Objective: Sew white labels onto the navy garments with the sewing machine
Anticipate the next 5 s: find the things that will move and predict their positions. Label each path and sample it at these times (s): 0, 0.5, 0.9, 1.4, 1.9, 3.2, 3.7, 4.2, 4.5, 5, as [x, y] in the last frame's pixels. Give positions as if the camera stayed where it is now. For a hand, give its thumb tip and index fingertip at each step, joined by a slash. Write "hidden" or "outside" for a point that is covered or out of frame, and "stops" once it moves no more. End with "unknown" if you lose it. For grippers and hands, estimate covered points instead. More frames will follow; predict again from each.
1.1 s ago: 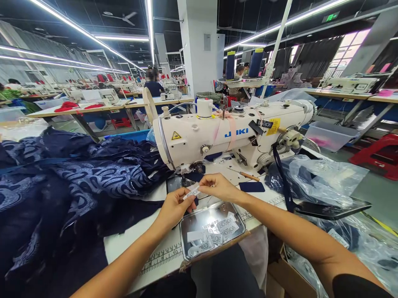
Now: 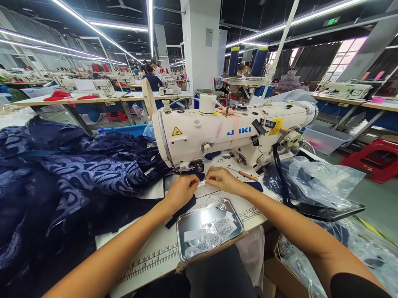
white label: [202, 183] [206, 179] [206, 180] [207, 180] [199, 190] [198, 188] [208, 181] [172, 200] [170, 198] [168, 203]
left hand: [198, 183]/[201, 186] [202, 182]/[207, 178] [202, 181]/[208, 179] [203, 181]/[207, 182] [200, 194]/[198, 189] [196, 191]/[194, 180] [186, 194]/[185, 198] [175, 193]/[174, 200] [176, 195]/[175, 197] [177, 196]/[176, 200]
right hand: [205, 182]/[206, 185] [210, 179]/[210, 181] [210, 178]/[210, 181] [210, 180]/[210, 183] [204, 186]/[207, 188] [206, 182]/[209, 185] [213, 179]/[217, 183] [177, 191]/[180, 193] [173, 191]/[178, 193] [174, 193]/[178, 193]

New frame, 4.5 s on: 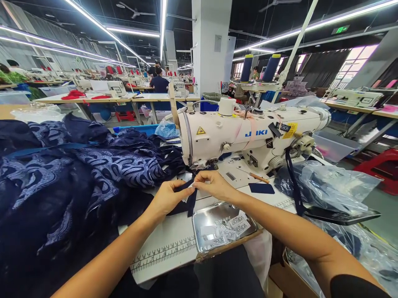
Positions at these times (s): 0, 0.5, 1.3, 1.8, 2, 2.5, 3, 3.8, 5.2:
left hand: [197, 188]/[194, 191] [197, 189]/[195, 194] [195, 182]/[195, 186] [193, 192]/[189, 197] [192, 191]/[188, 198] [194, 189]/[193, 191] [195, 190]/[195, 191] [196, 191]/[193, 196] [197, 190]/[198, 192]
right hand: [193, 185]/[197, 187] [193, 187]/[197, 187] [225, 153]/[219, 152] [203, 180]/[200, 179] [199, 185]/[201, 181] [201, 183]/[202, 187] [200, 184]/[200, 188] [204, 191]/[199, 194] [205, 179]/[198, 179]

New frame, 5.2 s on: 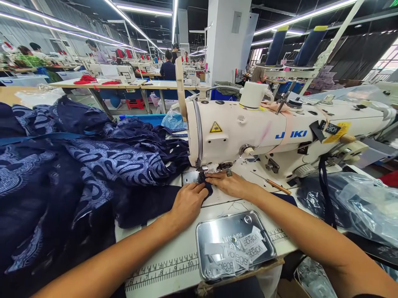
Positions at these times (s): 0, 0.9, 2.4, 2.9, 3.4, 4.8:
navy garment piece with strap: [145, 205] [147, 201] [143, 196] stops
left hand: [203, 195]/[204, 197] [203, 187]/[204, 191] [199, 184]/[199, 188] [194, 187]/[202, 188] [194, 188]/[202, 188] [193, 184]/[192, 177]
right hand: [214, 182]/[205, 181] [215, 179]/[204, 177] [209, 185]/[203, 186] [210, 189]/[203, 188] [210, 190]/[204, 189] [207, 188]/[208, 174]

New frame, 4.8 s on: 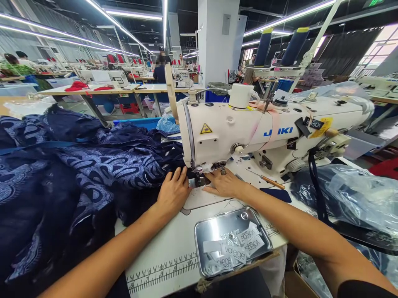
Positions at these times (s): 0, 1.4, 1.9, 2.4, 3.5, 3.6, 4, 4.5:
navy garment piece with strap: [139, 203] [147, 186] [145, 190] [169, 191] [161, 163] stops
navy garment piece with strap: hidden hidden hidden hidden outside outside outside [149, 279]
tied bundle of navy lace garments: [78, 172] [78, 172] [78, 172] [78, 172] outside outside [3, 187] [12, 201]
left hand: [190, 186]/[189, 179] [188, 177]/[191, 173] [189, 175]/[191, 171] [130, 281]/[143, 264] [153, 292]/outside [154, 249]/[156, 264] [144, 197]/[137, 207] [142, 256]/[154, 247]
right hand: [204, 189]/[204, 175] [210, 190]/[209, 192] [213, 186]/[210, 187] [215, 187]/[211, 184] [119, 181]/[125, 180] [122, 164]/[132, 168] [129, 157]/[139, 158] [198, 213]/[197, 214]

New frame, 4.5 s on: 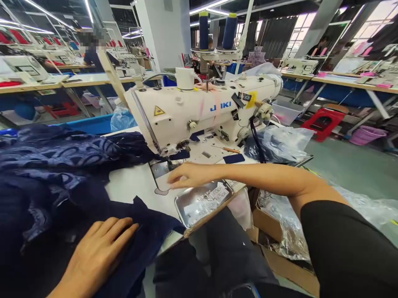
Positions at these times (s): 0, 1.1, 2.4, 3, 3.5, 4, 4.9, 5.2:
white label: hidden [209, 179] [164, 185] [162, 185] [161, 186] hidden hidden hidden
navy garment piece with strap: [134, 240] [125, 196] [77, 226] [82, 224] [97, 209] [109, 179] [90, 193] [92, 193]
left hand: [125, 238]/[137, 230] [169, 184]/[169, 183] [166, 177]/[165, 188] [168, 179]/[167, 182] [169, 181]/[167, 182] [172, 170]/[172, 176] [169, 183]/[167, 190] [168, 182]/[168, 190]
right hand: [171, 188]/[170, 190] [218, 174]/[218, 177] [166, 174]/[168, 177] [165, 173]/[168, 177] [169, 177]/[168, 177] [188, 137]/[187, 137] [176, 171]/[177, 165] [176, 170]/[178, 169]

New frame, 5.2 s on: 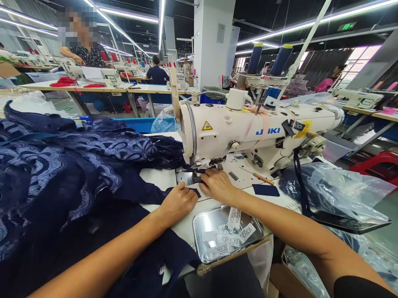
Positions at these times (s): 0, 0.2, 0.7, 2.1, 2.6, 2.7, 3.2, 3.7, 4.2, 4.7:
left hand: [192, 194]/[190, 202] [192, 194]/[190, 202] [192, 193]/[191, 196] [195, 192]/[193, 198] [183, 207]/[185, 207] [184, 204]/[188, 207] [194, 191]/[197, 194] [194, 189]/[198, 193] [196, 186]/[198, 189] [185, 189]/[188, 186]
right hand: [201, 183]/[203, 182] [201, 184]/[201, 183] [203, 183]/[204, 187] [204, 190]/[197, 190] [205, 196]/[199, 195] [206, 191]/[199, 191] [207, 182]/[197, 180] [207, 180]/[197, 178] [206, 178]/[196, 176] [204, 185]/[200, 180]

